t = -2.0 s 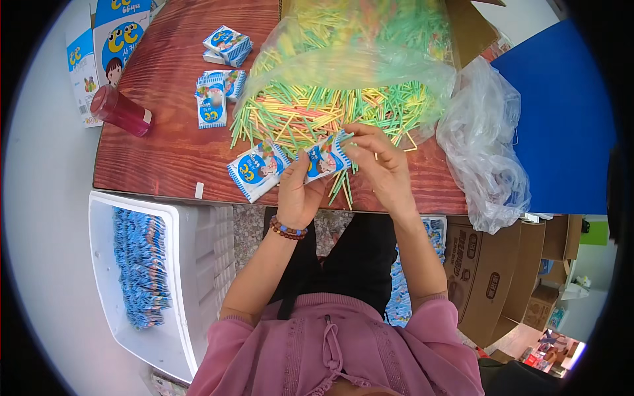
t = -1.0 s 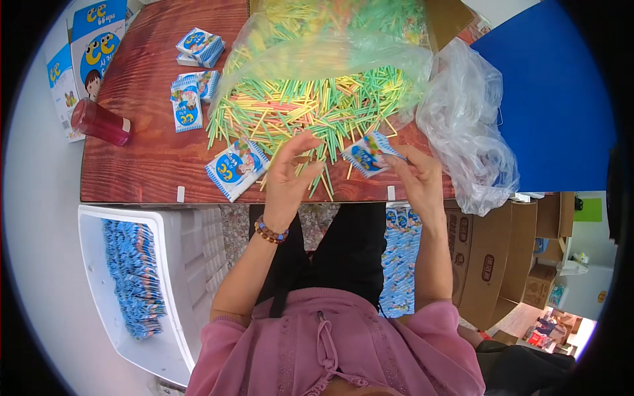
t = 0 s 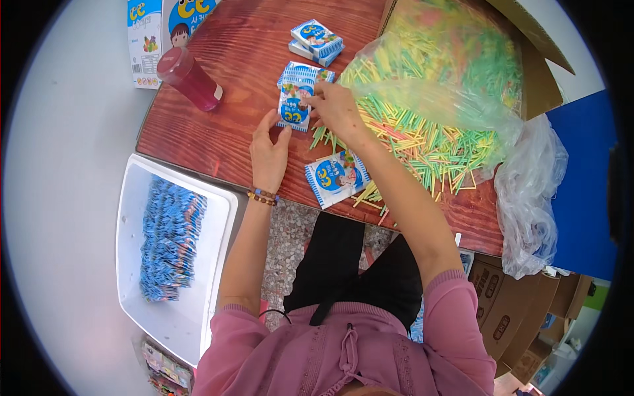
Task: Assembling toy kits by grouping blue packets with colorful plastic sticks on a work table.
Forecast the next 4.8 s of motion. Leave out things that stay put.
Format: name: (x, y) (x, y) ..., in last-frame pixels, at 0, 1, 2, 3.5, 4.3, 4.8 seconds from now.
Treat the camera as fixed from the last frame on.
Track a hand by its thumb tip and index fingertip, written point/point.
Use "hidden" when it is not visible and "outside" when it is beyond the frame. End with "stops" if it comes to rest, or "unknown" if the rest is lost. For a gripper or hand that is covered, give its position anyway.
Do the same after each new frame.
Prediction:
blue and white packet: (336, 176) (346, 172) (374, 201) (331, 181) stops
bunch of colorful plastic sticks: hidden hidden hidden hidden (416, 150) (451, 172)
left hand: (286, 128)/(272, 112) (317, 171)/(317, 164) (361, 193)/(364, 189) (311, 173)/(320, 173) stops
right hand: (307, 98)/(309, 99) (365, 168)/(367, 150) (393, 200)/(395, 208) (398, 170)/(394, 156) (410, 156)/(405, 147) (443, 173)/(442, 167)

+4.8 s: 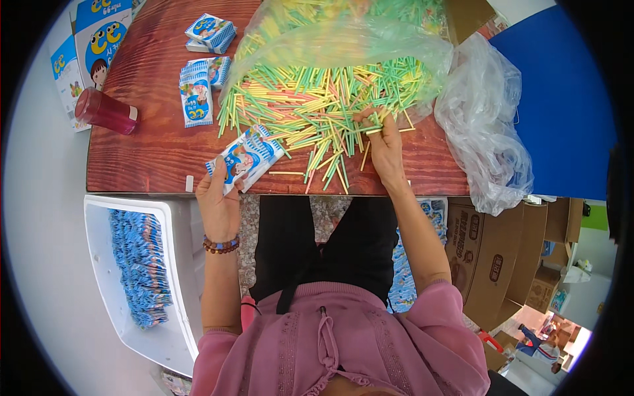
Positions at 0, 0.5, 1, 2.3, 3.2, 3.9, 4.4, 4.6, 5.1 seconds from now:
blue and white packet: (239, 160) (255, 157) (326, 137) (314, 124) (413, 125) (280, 128) (201, 108) stops
bunch of colorful plastic sticks: (376, 118) (376, 125) (401, 110) hidden hidden hidden hidden hidden hidden
left hand: (217, 163)/(227, 160) (238, 156)/(249, 153) (297, 133)/(312, 138) (294, 122)/(311, 116) (277, 134)/(283, 113) (281, 141)/(279, 134) (201, 130)/(187, 118) (224, 148)/(210, 137) (232, 157)/(222, 157)
right hand: (368, 121)/(365, 116) (368, 123)/(364, 117) (407, 107)/(401, 95) (339, 101)/(320, 81) (433, 126)/(431, 133) (299, 101)/(309, 108) (208, 81)/(215, 78) (252, 93)/(256, 89) (327, 121)/(324, 107)

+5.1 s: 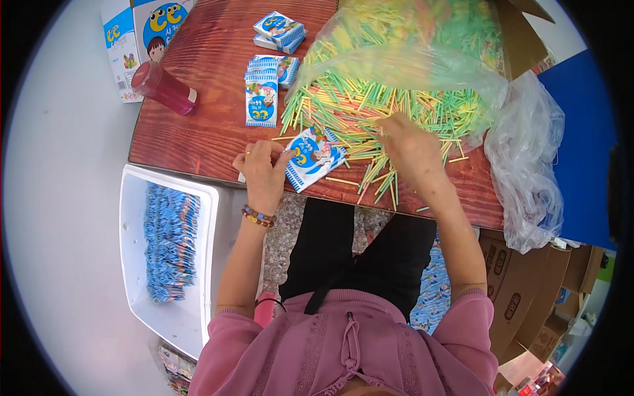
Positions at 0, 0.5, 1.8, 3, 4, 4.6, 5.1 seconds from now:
blue and white packet: (312, 156) (299, 146) (355, 170) (334, 184) stops
bunch of colorful plastic sticks: hidden hidden hidden hidden hidden (418, 112) (436, 139)
left hand: (291, 155)/(281, 152) (274, 152)/(265, 140) (333, 155)/(339, 151) (304, 171)/(317, 172) stops
right hand: (389, 137)/(388, 123) (348, 154)/(346, 137) (372, 193)/(376, 177) (397, 161)/(392, 132) (387, 130)/(384, 123) (415, 119)/(418, 107) (431, 137)/(430, 128)

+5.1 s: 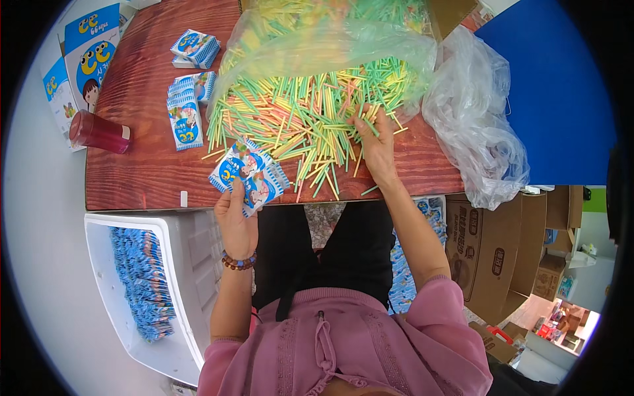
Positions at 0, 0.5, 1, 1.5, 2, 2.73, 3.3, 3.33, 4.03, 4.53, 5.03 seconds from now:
blue and white packet: (263, 188) (260, 189) (269, 179) (305, 161) (299, 154) (246, 169) (249, 169) (250, 170) (275, 159) (278, 151) (337, 146)
bunch of colorful plastic sticks: (366, 117) (366, 128) (382, 116) (368, 131) hidden hidden hidden hidden hidden hidden hidden
a few colorful plastic sticks: hidden hidden hidden hidden hidden hidden (299, 155) (309, 147) (296, 137) hidden hidden
left hand: (235, 183)/(246, 177) (233, 183)/(244, 179) (239, 175)/(253, 177) (274, 152)/(289, 154) (271, 147)/(285, 146) (222, 175)/(237, 169) (225, 173)/(239, 159) (225, 173)/(240, 159) (251, 158)/(265, 150) (257, 153)/(273, 139) (256, 163)/(266, 142)
right hand: (359, 117)/(357, 108) (355, 127)/(353, 122) (375, 112)/(374, 107) (372, 124)/(368, 113) (332, 138)/(319, 124) (312, 169)/(311, 166) (312, 155)/(310, 150) (314, 150)/(312, 144) (300, 150)/(293, 140) (301, 144)/(292, 130) (361, 154)/(362, 149)

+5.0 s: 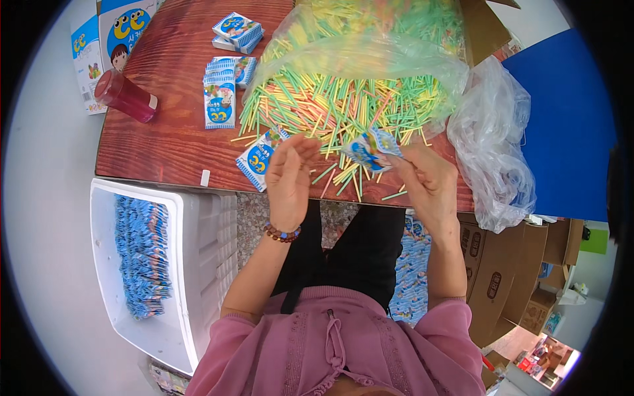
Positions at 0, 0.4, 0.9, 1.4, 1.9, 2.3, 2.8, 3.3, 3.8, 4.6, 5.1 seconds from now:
blue and white packet: (372, 149) (355, 144) (237, 119) (218, 113) stops
blue and white packet: (260, 159) (260, 159) (260, 159) (260, 159) (259, 150) (263, 152) (306, 172) (321, 178) stops
left hand: (291, 153)/(302, 135) (336, 156)/(326, 123) (225, 135)/(223, 124) (248, 159)/(235, 147) (239, 150)/(235, 150) (237, 149)/(240, 147) (291, 165)/(293, 160) (292, 164)/(296, 158) (290, 166)/(300, 168) stops
right hand: (394, 161)/(394, 156) (380, 145)/(376, 141) (247, 107)/(257, 116) (249, 102)/(250, 91) (286, 139)/(287, 119) (287, 148)/(285, 144) (324, 168)/(320, 166) (333, 204)/(337, 180) (357, 188)/(351, 186) (360, 118)/(372, 111) (365, 122)/(374, 114)

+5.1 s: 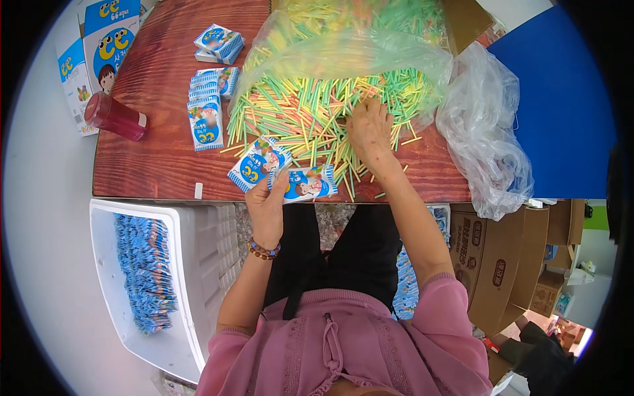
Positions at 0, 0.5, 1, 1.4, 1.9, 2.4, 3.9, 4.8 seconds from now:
blue and white packet: (308, 184) (308, 183) (307, 183) (306, 183) (304, 184) (304, 181) (327, 151) (329, 150)
bunch of colorful plastic sticks: hidden hidden hidden hidden (374, 121) (372, 141) (380, 132) hidden
left hand: (281, 176)/(287, 172) (281, 176)/(287, 171) (281, 176)/(286, 172) (280, 173)/(288, 174) (278, 173)/(287, 175) (274, 175)/(280, 168) (305, 147)/(319, 155) (309, 144)/(324, 146)
right hand: (353, 120)/(361, 111) (363, 123)/(370, 111) (343, 144)/(359, 135) (350, 145)/(358, 137) (365, 129)/(368, 128) (363, 140)/(363, 136) (396, 122)/(387, 117) (368, 128)/(348, 126)

